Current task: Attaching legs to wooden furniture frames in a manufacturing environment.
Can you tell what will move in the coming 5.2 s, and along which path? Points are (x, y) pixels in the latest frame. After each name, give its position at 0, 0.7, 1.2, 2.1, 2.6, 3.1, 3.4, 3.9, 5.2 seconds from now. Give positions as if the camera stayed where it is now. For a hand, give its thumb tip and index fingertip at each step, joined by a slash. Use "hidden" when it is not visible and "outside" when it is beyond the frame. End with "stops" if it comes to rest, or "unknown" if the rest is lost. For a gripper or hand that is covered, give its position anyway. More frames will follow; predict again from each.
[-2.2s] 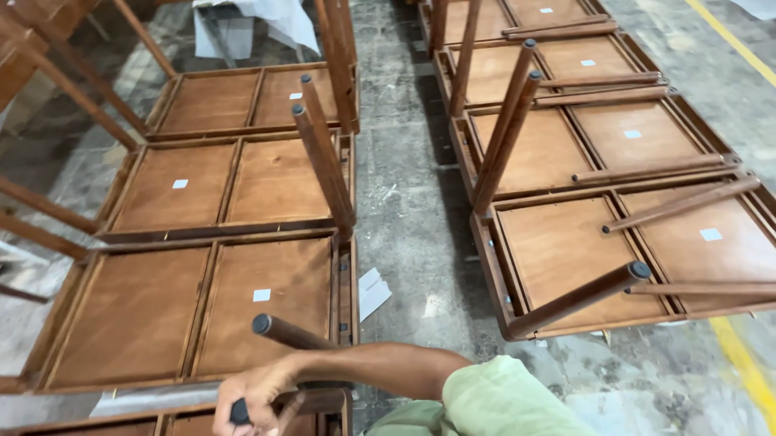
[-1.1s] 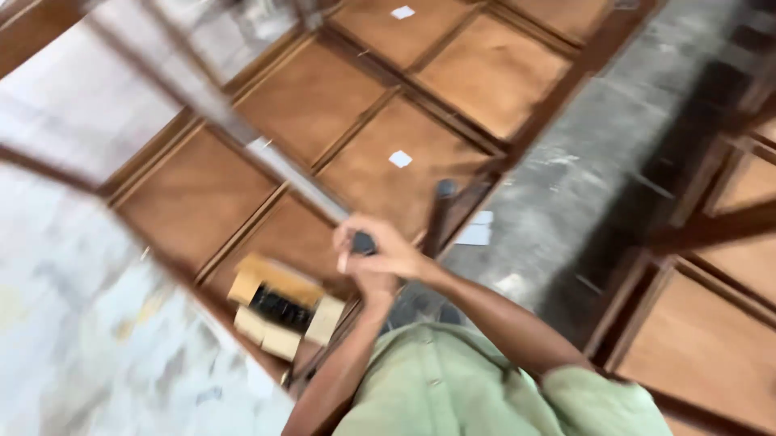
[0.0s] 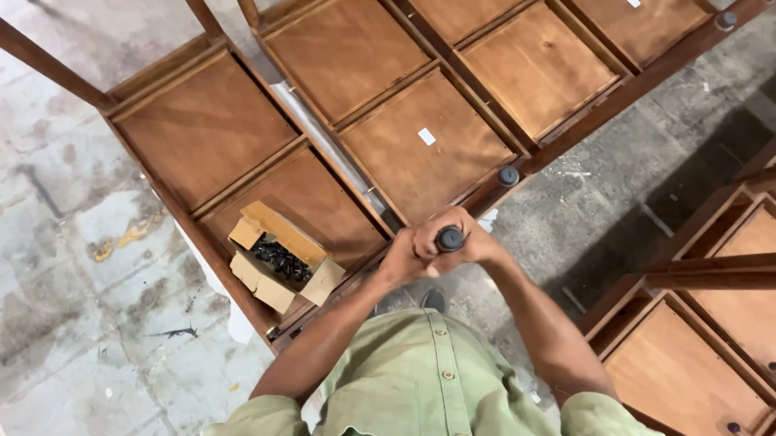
tapered wooden leg with black foot cap: (434, 246) (445, 242) (431, 234) (417, 246) (431, 268) (434, 260) (435, 254) (442, 247) (424, 241)
left hand: (444, 261)/(439, 241) (465, 251)/(456, 235) (446, 239)/(431, 224) (426, 233)/(425, 229) (448, 284)/(449, 255) (454, 257)/(447, 245) (457, 263)/(448, 246) (462, 253)/(445, 231) (436, 249)/(427, 230)
right hand: (430, 268)/(438, 250) (453, 267)/(451, 241) (413, 228)/(424, 211) (398, 231)/(409, 218) (453, 295)/(438, 277) (421, 267)/(432, 251) (437, 277)/(433, 254) (441, 261)/(443, 233) (405, 224)/(418, 211)

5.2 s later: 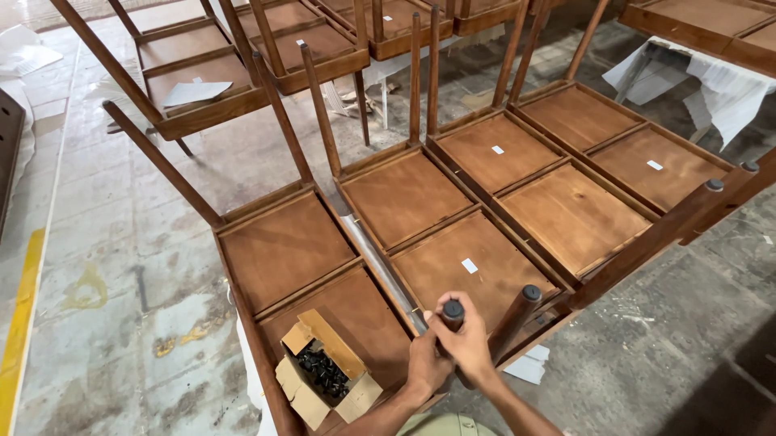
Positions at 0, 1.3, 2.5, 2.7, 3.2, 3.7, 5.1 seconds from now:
tapered wooden leg with black foot cap: (446, 339) (464, 364) (441, 349) (443, 346) (435, 348) (437, 355) (421, 363)
left hand: (458, 351)/(451, 332) (477, 368)/(468, 348) (453, 364)/(452, 349) (449, 359)/(444, 348) (443, 355)/(436, 330) (454, 366)/(454, 361) (457, 359)/(446, 352)
right hand: (429, 318)/(440, 308) (453, 363)/(464, 347) (454, 359)/(449, 335) (450, 352)/(441, 330) (423, 346)/(432, 335) (443, 372)/(441, 356) (452, 377)/(421, 358)

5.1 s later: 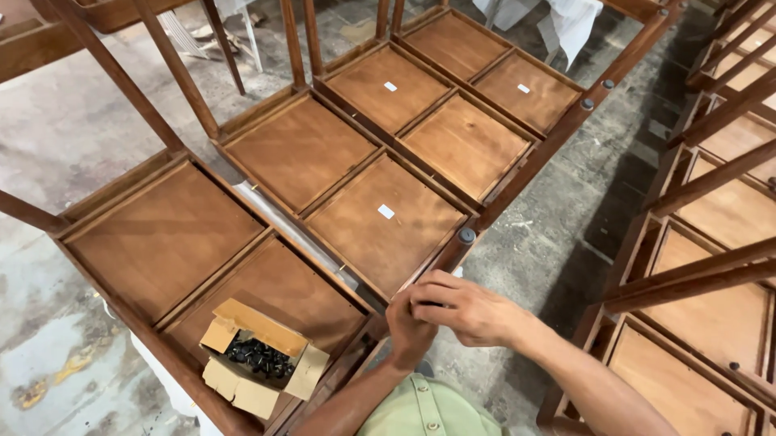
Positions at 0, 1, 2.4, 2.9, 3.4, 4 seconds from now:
tapered wooden leg with black foot cap: (410, 317) (404, 307) (397, 312) (393, 322) (391, 316) (400, 304)
left hand: (438, 302)/(427, 300) (439, 305)/(425, 284) (417, 312)/(409, 292) (409, 318)/(399, 294) (412, 320)/(407, 300) (417, 311)/(409, 294)
right hand: (449, 322)/(418, 314) (451, 306)/(419, 294) (418, 317)/(387, 288) (429, 329)/(390, 314) (416, 329)/(392, 309) (420, 315)/(400, 298)

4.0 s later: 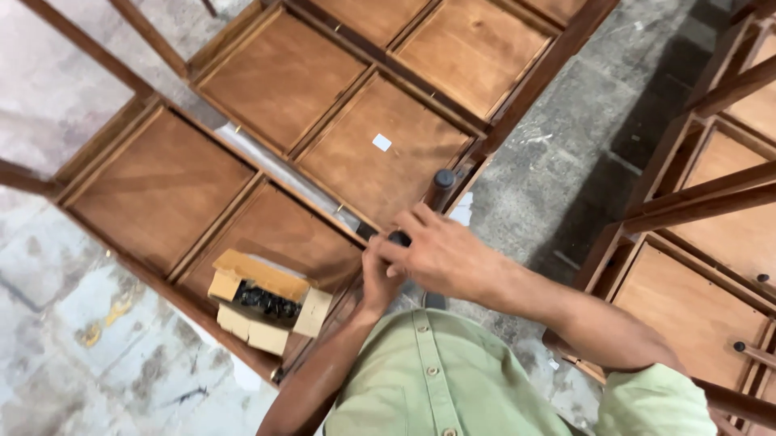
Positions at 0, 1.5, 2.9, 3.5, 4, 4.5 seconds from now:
tapered wooden leg with black foot cap: (390, 254) (364, 242) (282, 290) (242, 235) (241, 219) (243, 218)
left hand: (412, 257)/(403, 240) (388, 239)/(380, 236) (324, 287)/(314, 292) (314, 366)/(316, 363) outside outside
right hand: (407, 271)/(385, 253) (354, 265)/(345, 205) (400, 350)/(396, 321) (320, 296)/(324, 277) (306, 284)/(313, 266) (302, 280)/(311, 257)

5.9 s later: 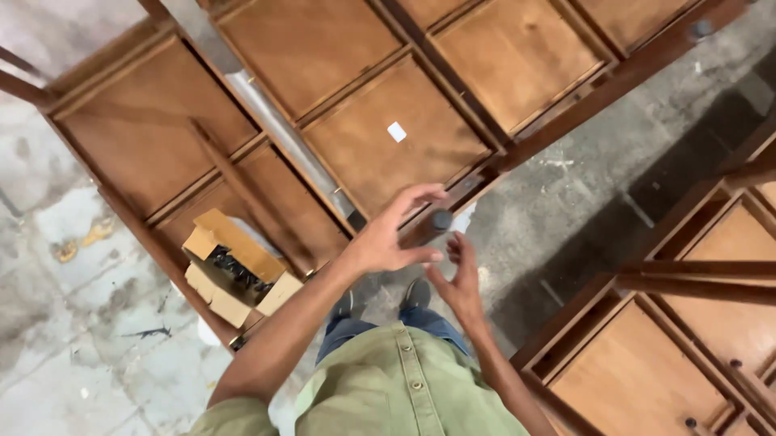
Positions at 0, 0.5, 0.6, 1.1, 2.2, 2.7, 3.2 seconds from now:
tapered wooden leg with black foot cap: (415, 234) (432, 229) (426, 233) (433, 232) (439, 224) (442, 211) (442, 220)
left hand: (438, 256)/(437, 192) (485, 223)/(461, 222) (484, 214)/(456, 222) (488, 242)/(481, 235) (471, 181)/(465, 181) (499, 207)/(490, 196) (488, 191)/(464, 180)
right hand: (427, 268)/(453, 235) (424, 224)/(427, 206) (437, 213)/(428, 206) (442, 215)/(442, 221) (419, 226)/(412, 217) (437, 235)/(424, 213) (428, 240)/(418, 218)

